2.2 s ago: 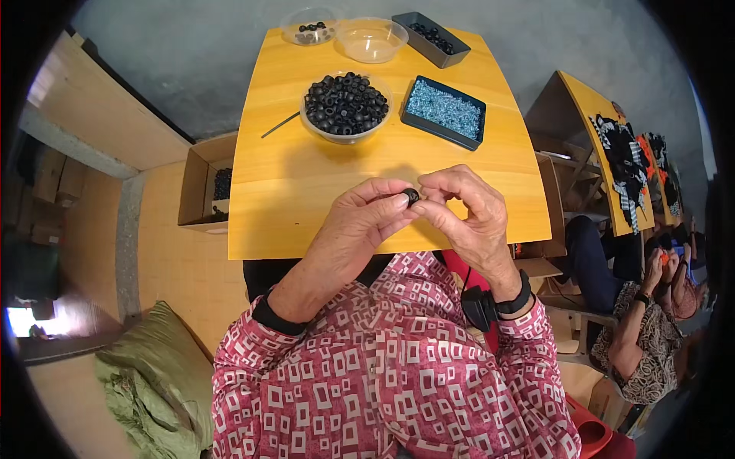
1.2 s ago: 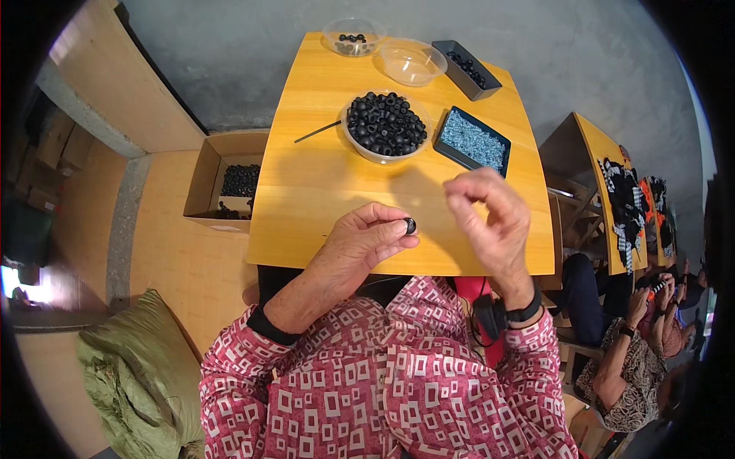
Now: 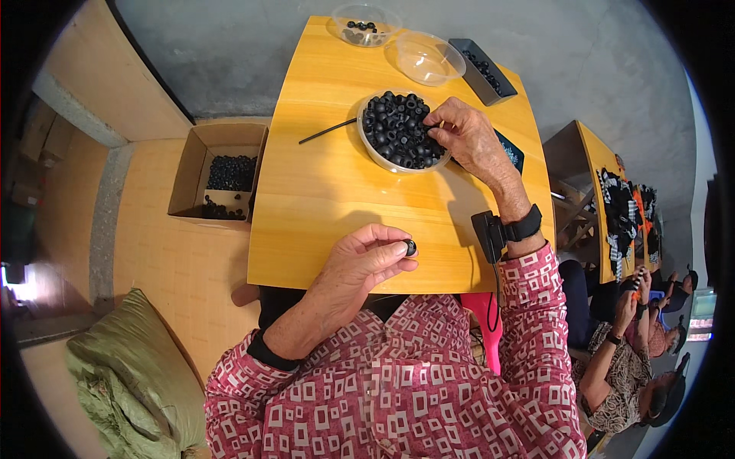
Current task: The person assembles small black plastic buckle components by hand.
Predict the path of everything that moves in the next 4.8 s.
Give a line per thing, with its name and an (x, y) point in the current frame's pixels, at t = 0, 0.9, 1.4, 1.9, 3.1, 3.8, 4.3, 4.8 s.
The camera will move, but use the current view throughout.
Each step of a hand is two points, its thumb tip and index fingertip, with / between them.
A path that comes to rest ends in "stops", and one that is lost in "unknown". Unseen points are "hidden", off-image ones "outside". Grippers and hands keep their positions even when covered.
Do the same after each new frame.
black round buckle housing: (409, 247) (410, 246) (422, 247) (461, 252) (447, 235) (454, 247) (457, 255) (457, 259)
small black buckle plunger: (430, 127) (428, 129) (463, 210) (473, 256) (459, 246) (477, 250) (474, 259) (473, 258)
left hand: (401, 246)/(404, 239) (402, 247)/(405, 238) (411, 248)/(416, 233) (450, 253)/(455, 239) (433, 237)/(441, 223) (444, 252)/(447, 234) (447, 257)/(451, 241) (445, 260)/(452, 246)
right hand: (435, 133)/(432, 122) (431, 137)/(427, 130) (473, 214)/(463, 198) (473, 262)/(474, 253) (454, 260)/(464, 247) (478, 260)/(484, 244) (477, 269)/(483, 256) (480, 266)/(482, 255)

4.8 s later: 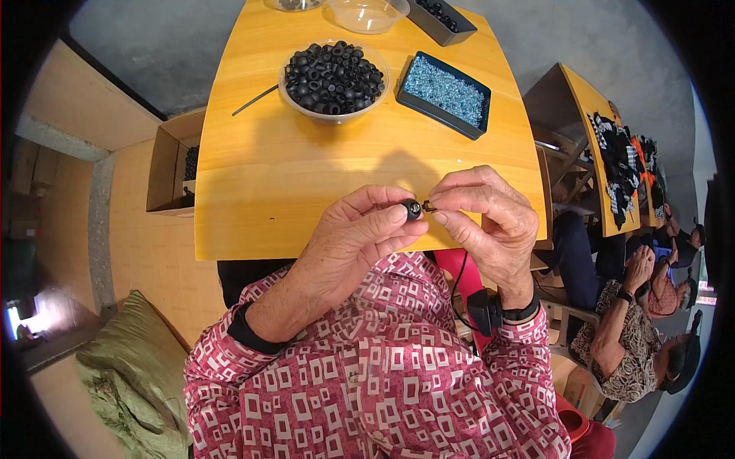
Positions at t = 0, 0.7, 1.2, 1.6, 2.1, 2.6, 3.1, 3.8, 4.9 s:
black round buckle housing: (411, 210) (413, 212) (409, 210) (411, 215) (417, 242) (412, 233) (400, 233) (407, 228) (391, 229)
small black buckle plunger: (428, 207) (422, 213) (417, 211) (420, 219) (426, 249) (416, 242) (406, 236) (405, 238) (389, 240)
left hand: (394, 212)/(405, 195) (397, 216)/(406, 198) (397, 215)/(403, 200) (399, 219)/(407, 206) (406, 242)/(404, 191) (406, 236)/(404, 203) (401, 245)/(404, 222) (396, 217)/(401, 223) (385, 224)/(387, 221)
right hand: (440, 215)/(439, 202) (440, 223)/(433, 210) (428, 217)/(423, 205) (431, 224)/(432, 215) (432, 262)/(413, 228) (419, 256)/(408, 224) (407, 256)/(408, 231) (407, 243)/(414, 225) (393, 246)/(401, 225)

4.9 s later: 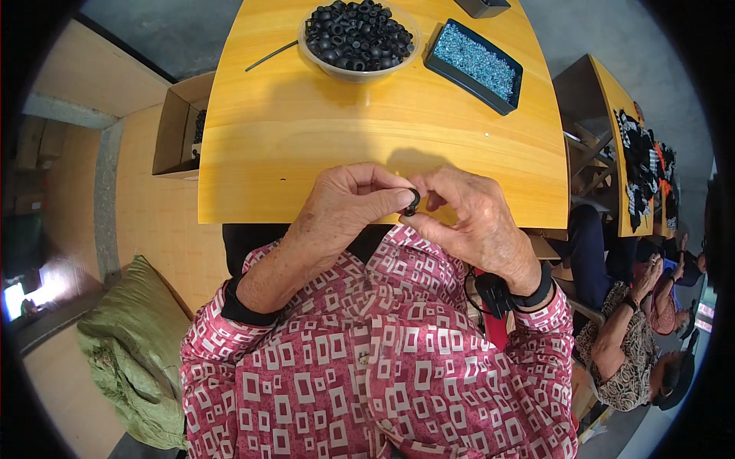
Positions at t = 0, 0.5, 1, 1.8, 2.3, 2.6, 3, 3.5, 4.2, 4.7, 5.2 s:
black round buckle housing: (412, 200) (414, 207) (415, 207) (405, 207) (398, 206) (400, 201) (390, 186) (295, 136) hidden hidden hidden
left hand: (406, 194)/(407, 191) (409, 202)/(406, 194) (412, 199)/(407, 187) (406, 189)/(424, 178) (357, 152)/(390, 157) (363, 173)/(388, 172) (361, 180)/(375, 169) (279, 141)/(284, 123) (218, 123)/(225, 106) (332, 181)/(346, 171) (314, 138)/(328, 125)
right hand: (412, 218)/(424, 196) (414, 221)/(432, 205) (412, 226)/(427, 206) (371, 242)/(369, 225) (391, 216)/(408, 207) (395, 206)/(414, 196) (385, 194)/(405, 184) (363, 178)/(367, 150) (400, 117)/(406, 106) (356, 29)/(353, 20) (358, 115)/(344, 93)

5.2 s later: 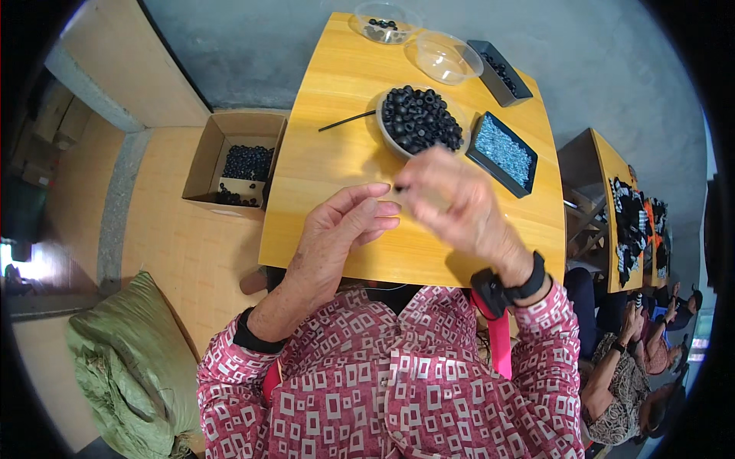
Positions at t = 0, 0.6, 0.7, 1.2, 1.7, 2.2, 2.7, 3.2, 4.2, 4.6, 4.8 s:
black round buckle housing: (400, 188) (414, 236) (415, 236) (431, 238) (441, 236) (438, 237) (437, 238) (447, 233) (455, 242) stops
small metal spring: hidden hidden hidden hidden (512, 148) (510, 153) (509, 156) (498, 178) (470, 245) (463, 249) (461, 248)
left hand: (378, 205)/(387, 196) (408, 235)/(414, 223) (410, 235)/(416, 226) (422, 237)/(426, 228) (436, 240)/(438, 227) (433, 240)/(435, 228) (432, 240)/(435, 229) (440, 237)/(443, 225) (447, 252)/(448, 234) stops
right hand: (416, 193)/(410, 175) (444, 234)/(445, 217) (482, 187)/(482, 174) (504, 157)/(501, 148) (514, 152)/(511, 146) (512, 156)/(509, 152) (511, 156)/(515, 156) (505, 183)/(500, 176) (482, 254)/(482, 247) (471, 258)/(473, 251) (468, 257)/(473, 250)

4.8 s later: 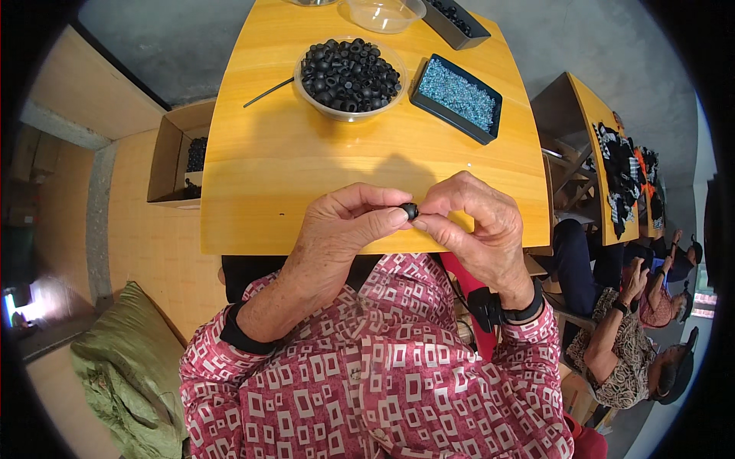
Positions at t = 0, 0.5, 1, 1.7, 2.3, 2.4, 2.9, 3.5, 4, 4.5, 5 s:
black round buckle housing: (409, 211) (405, 208) (409, 217) (408, 217) (400, 211) (393, 210) (375, 196) (370, 190) stops
small metal spring: (414, 212) (409, 210) hidden hidden hidden hidden hidden hidden (373, 192) stops
left hand: (400, 217)/(401, 197) (391, 212)/(398, 197) (398, 220)/(405, 207) (398, 224)/(400, 211) (386, 219)/(392, 203) (380, 217)/(384, 203) (363, 200)/(369, 185) (360, 194)/(370, 186) (362, 195)/(371, 185) (357, 191)/(366, 181) (358, 191)/(365, 183)
right hand: (424, 222)/(429, 213) (421, 227)/(423, 213) (424, 224)/(427, 220) (423, 216)/(423, 213) (415, 230)/(411, 215) (408, 230)/(405, 216) (391, 221)/(387, 203) (389, 219)/(384, 198) (434, 94)/(436, 87) (421, 86)/(426, 81) (421, 88)/(424, 80)

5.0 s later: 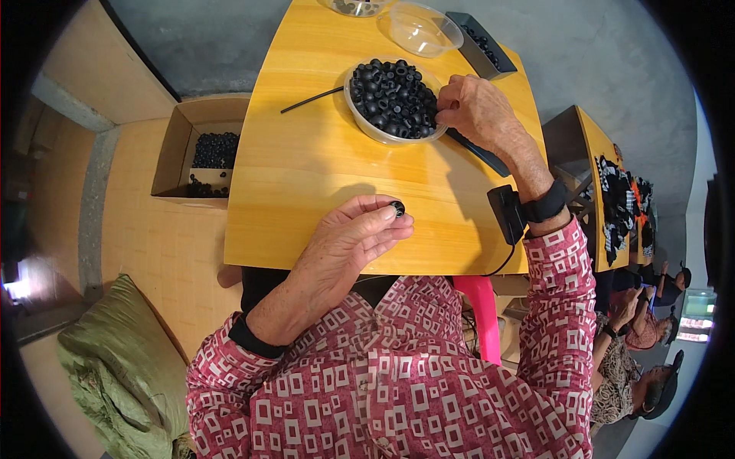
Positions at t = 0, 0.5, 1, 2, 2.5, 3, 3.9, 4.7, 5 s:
black round buckle housing: (397, 208) (396, 208) (392, 207) (393, 208) (406, 213) (431, 242) stops
small metal spring: (400, 208) (398, 208) (394, 207) (396, 208) (407, 213) (432, 242) (434, 250) hidden hidden
small black buckle plunger: hidden hidden hidden (439, 125) (449, 185) (456, 248) (449, 259) (443, 258) (439, 254)
left hand: (388, 211)/(391, 203) (387, 214)/(391, 202) (386, 215)/(390, 198) (382, 211)/(391, 201) (392, 215)/(405, 206) (414, 239)/(428, 231) (418, 246)/(427, 241) (420, 250)/(425, 242) (420, 253)/(425, 238)
right hand: (447, 115)/(450, 108) (430, 119)/(430, 111) (432, 125)/(431, 114) (444, 130)/(438, 116) (452, 195)/(447, 173) (460, 258)/(460, 238) (456, 268)/(458, 256) (452, 266)/(454, 255) (447, 264)/(447, 250)

